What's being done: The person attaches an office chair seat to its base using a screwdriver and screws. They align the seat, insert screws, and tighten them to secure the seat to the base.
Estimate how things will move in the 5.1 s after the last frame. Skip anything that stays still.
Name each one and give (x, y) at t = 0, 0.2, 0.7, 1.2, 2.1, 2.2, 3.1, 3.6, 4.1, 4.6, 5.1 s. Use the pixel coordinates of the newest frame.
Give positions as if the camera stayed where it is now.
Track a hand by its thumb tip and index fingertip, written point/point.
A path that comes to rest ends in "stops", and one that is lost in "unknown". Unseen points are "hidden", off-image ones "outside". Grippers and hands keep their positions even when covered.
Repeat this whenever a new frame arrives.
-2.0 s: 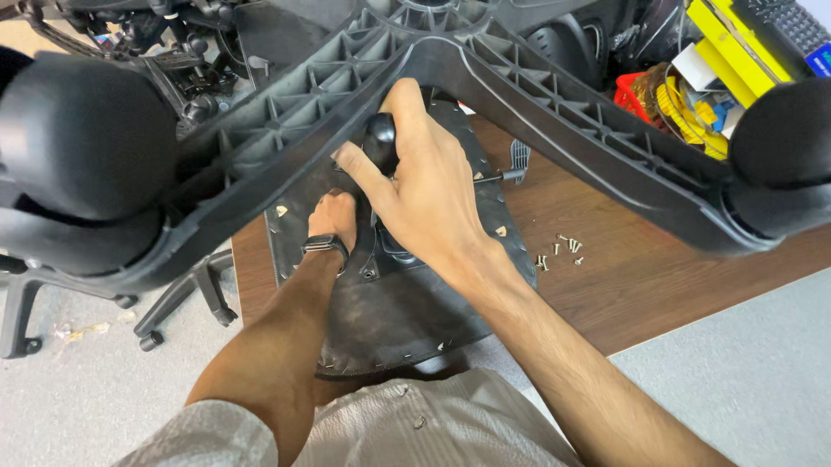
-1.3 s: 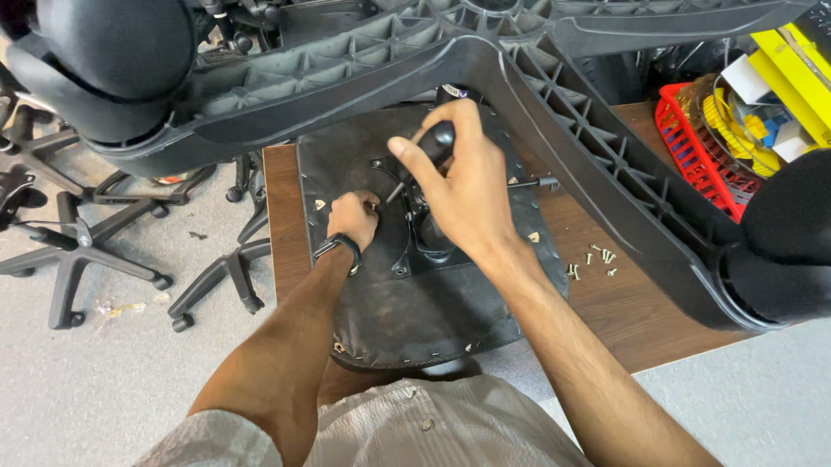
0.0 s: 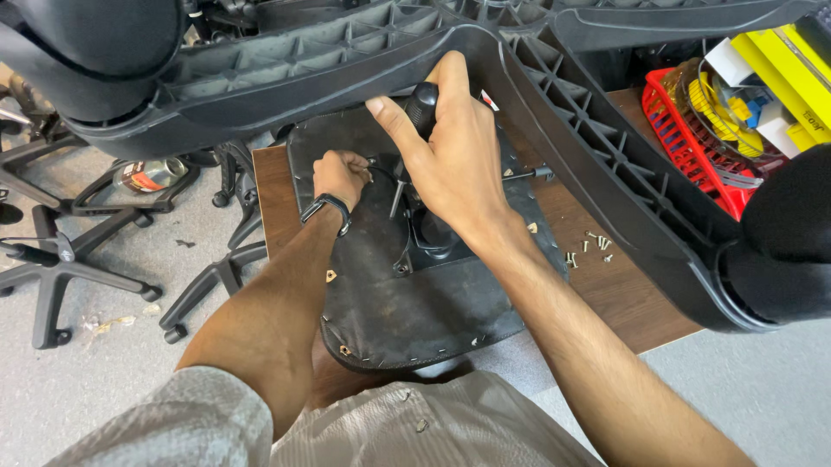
black-handled screwdriver: (414, 135) (424, 153) (431, 182) (435, 196) (431, 199) (431, 200) (428, 199) (426, 198) (385, 130) (370, 124) (368, 126)
left hand: (364, 174)/(363, 166) (357, 164)/(357, 156) (357, 156)/(366, 151) (358, 158)/(369, 153) (373, 164)/(371, 143) (370, 162)/(368, 152) (362, 156)/(368, 136) (360, 161)/(366, 133) (359, 180)/(351, 153) (357, 172)/(355, 131) (354, 165)/(362, 127)
right hand: (376, 105)/(428, 104) (395, 123)/(435, 127) (408, 166)/(436, 166) (413, 181)/(438, 183) (409, 183)/(434, 187) (409, 183)/(435, 187) (408, 184)/(433, 188) (407, 183)/(430, 182) (391, 138)/(392, 101) (371, 106)/(381, 84) (371, 103)/(372, 81)

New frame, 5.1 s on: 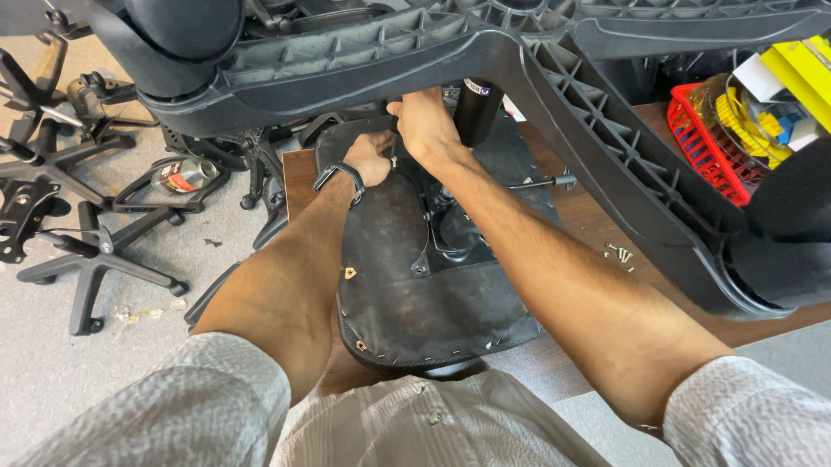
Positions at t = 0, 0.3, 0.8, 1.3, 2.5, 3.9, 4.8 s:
left hand: (378, 167)/(387, 131) (383, 166)/(388, 131) (380, 169)/(389, 134) (396, 163)/(391, 134) (395, 126)/(396, 100) (397, 120)/(397, 105) (401, 115)/(402, 105)

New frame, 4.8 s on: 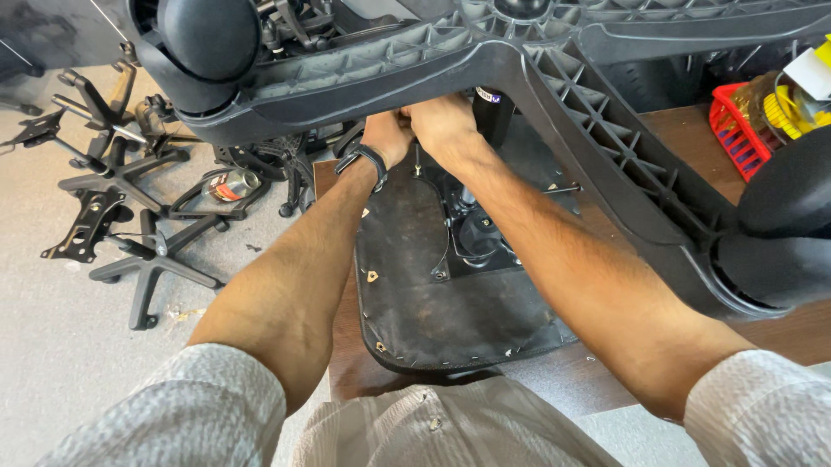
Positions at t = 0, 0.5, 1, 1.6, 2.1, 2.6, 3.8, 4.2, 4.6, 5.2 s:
left hand: (418, 126)/(419, 116) (418, 131)/(416, 114) (414, 126)/(411, 113) (419, 130)/(420, 106) (422, 132)/(419, 109) (426, 127)/(424, 110) (417, 124)/(423, 107) (423, 134)/(423, 108) (424, 130)/(419, 108) (419, 125)/(421, 99)

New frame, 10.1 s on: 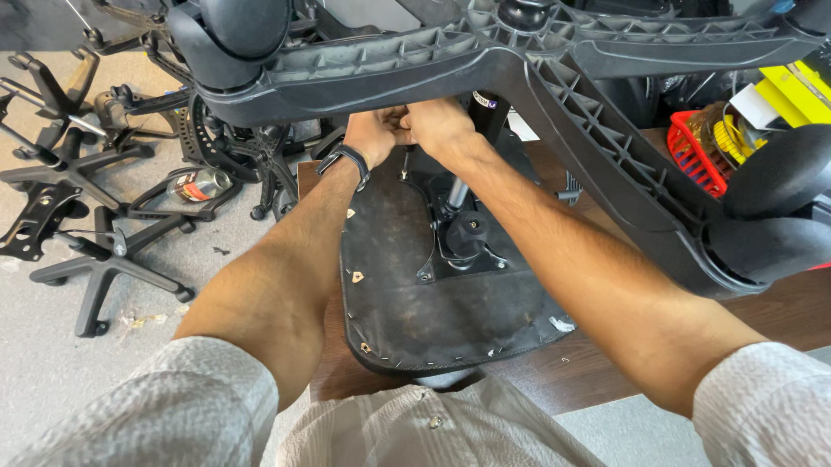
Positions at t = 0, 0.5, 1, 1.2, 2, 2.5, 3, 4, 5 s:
left hand: (413, 134)/(414, 105) (414, 136)/(413, 113) (413, 139)/(410, 124) (411, 131)/(411, 115) (416, 136)/(412, 122) (416, 132)/(415, 110) (412, 138)/(412, 115) (416, 140)/(413, 115) (411, 138)/(405, 120)

